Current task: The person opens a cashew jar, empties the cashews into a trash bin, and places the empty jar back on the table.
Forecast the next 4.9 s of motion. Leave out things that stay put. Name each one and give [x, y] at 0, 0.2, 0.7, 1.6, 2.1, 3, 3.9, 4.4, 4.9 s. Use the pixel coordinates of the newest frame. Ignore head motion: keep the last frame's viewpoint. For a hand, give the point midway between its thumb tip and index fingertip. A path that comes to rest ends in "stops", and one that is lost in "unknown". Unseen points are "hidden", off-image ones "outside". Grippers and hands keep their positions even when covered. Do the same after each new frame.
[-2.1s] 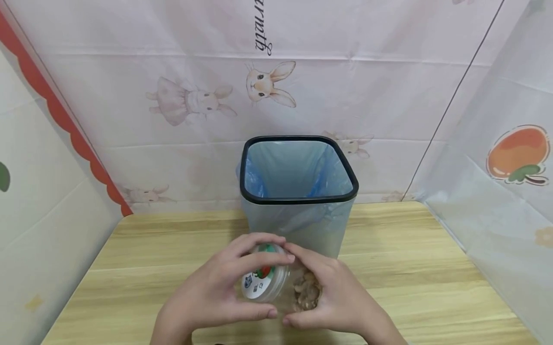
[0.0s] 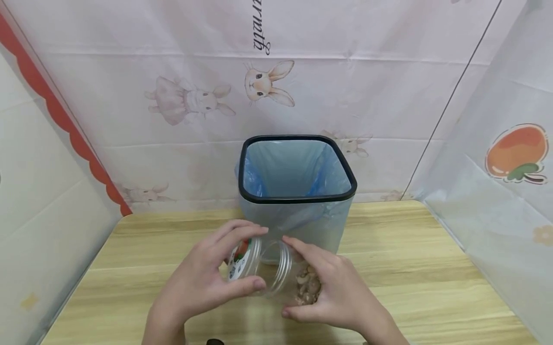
round jar lid with label: [244, 259] [239, 251] [229, 241] [221, 235] [219, 235] [221, 233] [215, 236] [216, 239] [216, 242]
left hand: [262, 255] [257, 248] [245, 234] [230, 230] [222, 246] [228, 216] [228, 226] [229, 233] [229, 237]

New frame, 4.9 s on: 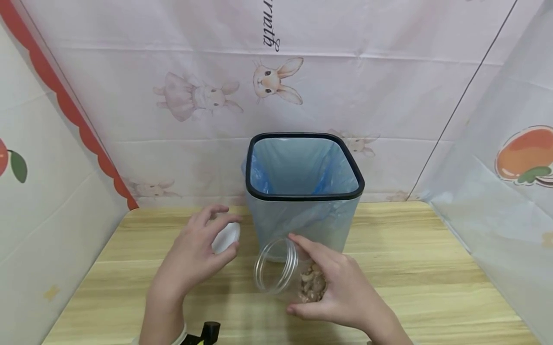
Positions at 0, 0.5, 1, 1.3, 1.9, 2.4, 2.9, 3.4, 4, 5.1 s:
round jar lid with label: [223, 238] [226, 240] [226, 241] [224, 242] [222, 244] [217, 244] [215, 247] [216, 251] [217, 255] [217, 259]
left hand: [236, 233] [238, 238] [237, 240] [236, 241] [232, 242] [228, 242] [225, 246] [224, 252] [225, 255] [225, 261]

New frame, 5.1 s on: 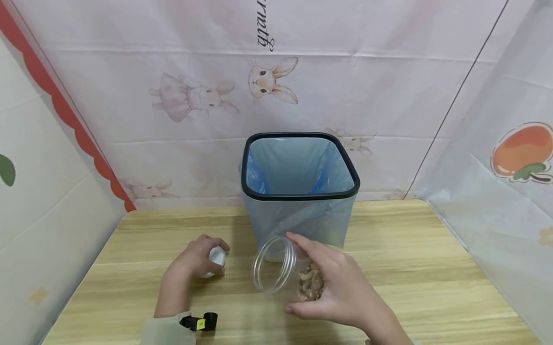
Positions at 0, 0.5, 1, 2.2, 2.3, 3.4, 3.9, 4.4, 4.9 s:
clear plastic jar: [290, 273] [290, 273] [291, 273] [294, 271] [295, 270] [366, 176] [357, 149] [348, 136] [344, 141]
cashews: [310, 281] [310, 281] [311, 281] [315, 280] [316, 279] [382, 194] [373, 165] [366, 148] [362, 148]
left hand: [222, 262] [223, 262] [233, 216] [270, 202] stops
right hand: [283, 270] [282, 270] [282, 270] [286, 268] [289, 267] [356, 181] [345, 149] [335, 137] [332, 141]

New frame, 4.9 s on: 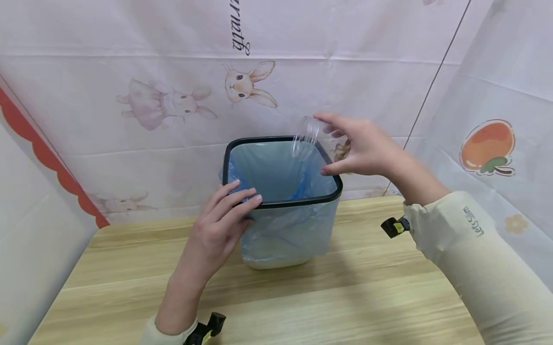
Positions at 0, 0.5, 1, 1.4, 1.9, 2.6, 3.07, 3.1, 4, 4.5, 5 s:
clear plastic jar: [324, 144] [320, 147] [317, 149] [314, 150] [306, 155] [303, 159] [300, 164] [300, 164] [297, 168] stops
cashews: [341, 150] [331, 155] [328, 152] [324, 156] [306, 166] [308, 168] [306, 172] [306, 172] hidden hidden hidden
right hand: [312, 145] [308, 146] [306, 148] [303, 150] [298, 154] [297, 158] [296, 162] [296, 162] [295, 166] stops

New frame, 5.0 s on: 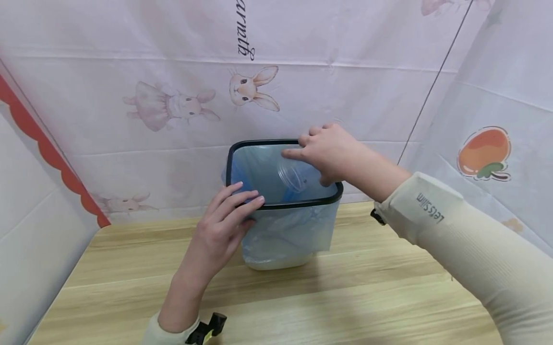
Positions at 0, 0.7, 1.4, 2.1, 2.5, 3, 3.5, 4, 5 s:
clear plastic jar: [301, 172] [304, 167] [331, 149] [354, 153] [377, 172] [380, 209] [378, 234] [368, 246] [347, 266]
right hand: [298, 170] [302, 164] [319, 150] [349, 155] [369, 173] [373, 207] [371, 229] [363, 242] [343, 262]

